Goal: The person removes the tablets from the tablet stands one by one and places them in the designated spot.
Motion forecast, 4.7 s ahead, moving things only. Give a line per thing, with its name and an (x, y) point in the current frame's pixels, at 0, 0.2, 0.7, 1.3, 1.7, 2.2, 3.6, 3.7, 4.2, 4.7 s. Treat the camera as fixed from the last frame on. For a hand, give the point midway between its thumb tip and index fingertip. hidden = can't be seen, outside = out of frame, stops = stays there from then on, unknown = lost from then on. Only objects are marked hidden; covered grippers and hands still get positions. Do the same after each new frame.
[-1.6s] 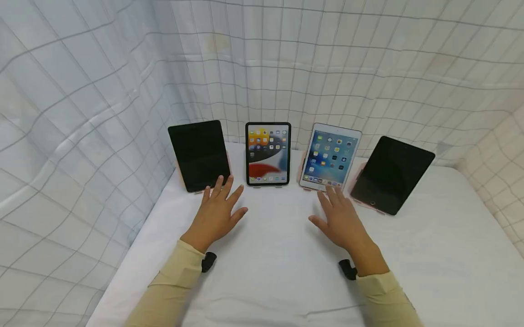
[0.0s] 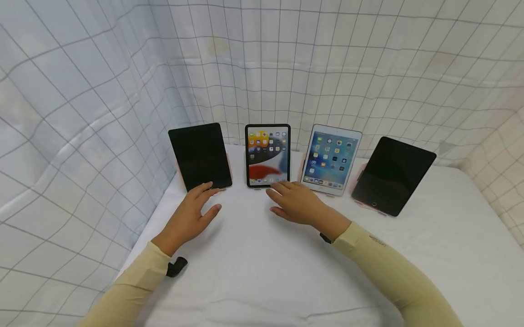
left hand: (211, 199) (205, 197) (194, 193) (179, 184) (178, 174) (176, 166) (172, 159) (172, 159) (168, 157) (167, 155)
right hand: (261, 202) (254, 202) (248, 198) (243, 191) (237, 183) (231, 173) (220, 158) (220, 157) (218, 152) (216, 149)

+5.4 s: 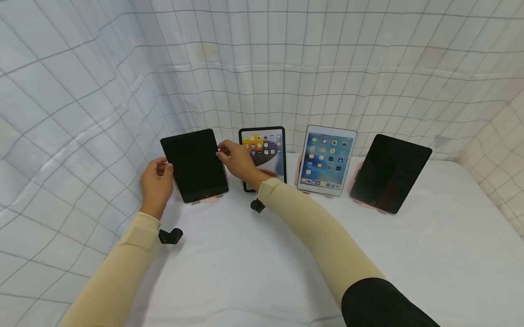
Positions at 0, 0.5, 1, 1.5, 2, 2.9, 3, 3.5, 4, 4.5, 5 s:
black tablet with dark screen: (195, 165) (195, 165) (195, 168) (194, 169) (193, 172) (194, 183) (194, 185) (195, 194) (193, 203) (189, 214) (187, 222)
left hand: (160, 161) (161, 162) (161, 165) (159, 166) (158, 168) (156, 175) (156, 177) (157, 182) (156, 188) (156, 196) (156, 205)
right hand: (210, 151) (210, 151) (210, 152) (210, 154) (210, 158) (212, 168) (212, 169) (213, 177) (212, 185) (209, 194) (208, 204)

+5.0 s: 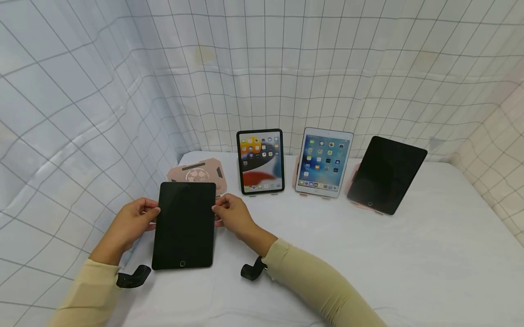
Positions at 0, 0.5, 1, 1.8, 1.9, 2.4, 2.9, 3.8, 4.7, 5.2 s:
black tablet with dark screen: (185, 225) (182, 231) (182, 235) (182, 241) (182, 242) (181, 243) (182, 245) stops
left hand: (153, 208) (152, 214) (153, 217) (153, 222) (154, 223) (154, 225) (156, 227) (155, 229) (156, 228) (161, 217)
right hand: (206, 206) (204, 213) (203, 217) (203, 223) (204, 223) stops

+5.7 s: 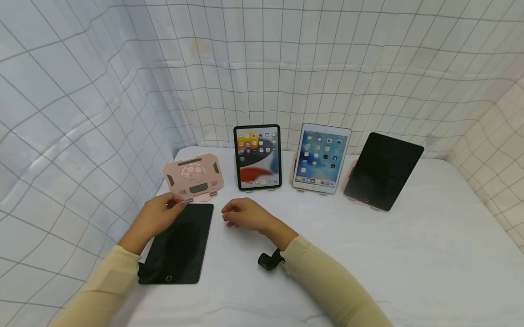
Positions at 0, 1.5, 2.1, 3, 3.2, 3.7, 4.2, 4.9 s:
left hand: (176, 202) (222, 170) (226, 161) (223, 145) stops
right hand: (215, 215) (270, 174) (275, 157) (273, 140) stops

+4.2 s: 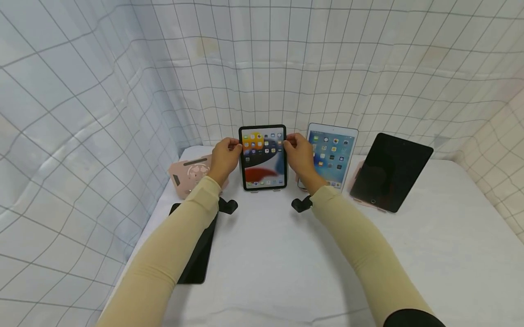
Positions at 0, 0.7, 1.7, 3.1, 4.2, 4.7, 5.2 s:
black-bezel tablet with colorful home screen: (263, 157) (264, 158) (261, 161) (258, 191) (253, 207) (249, 215) (244, 222)
left hand: (231, 143) (231, 144) (228, 148) (221, 173) (215, 188) (213, 194) (210, 199)
right hand: (277, 139) (279, 140) (279, 142) (277, 166) (271, 180) (267, 189) (263, 195)

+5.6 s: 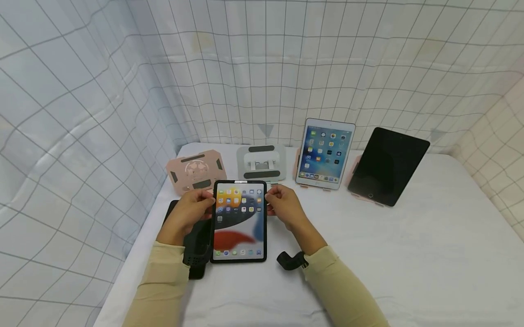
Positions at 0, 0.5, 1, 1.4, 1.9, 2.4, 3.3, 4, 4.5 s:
black-bezel tablet with colorful home screen: (239, 221) (238, 226) (237, 231) (237, 235) (237, 237) stops
left hand: (206, 198) (206, 205) (205, 209) (205, 213) (205, 215) (206, 216) (208, 209) (248, 195) (274, 188)
right hand: (258, 195) (256, 202) (255, 206) (255, 209) (255, 212) (257, 214) (255, 210) (290, 190) (322, 183)

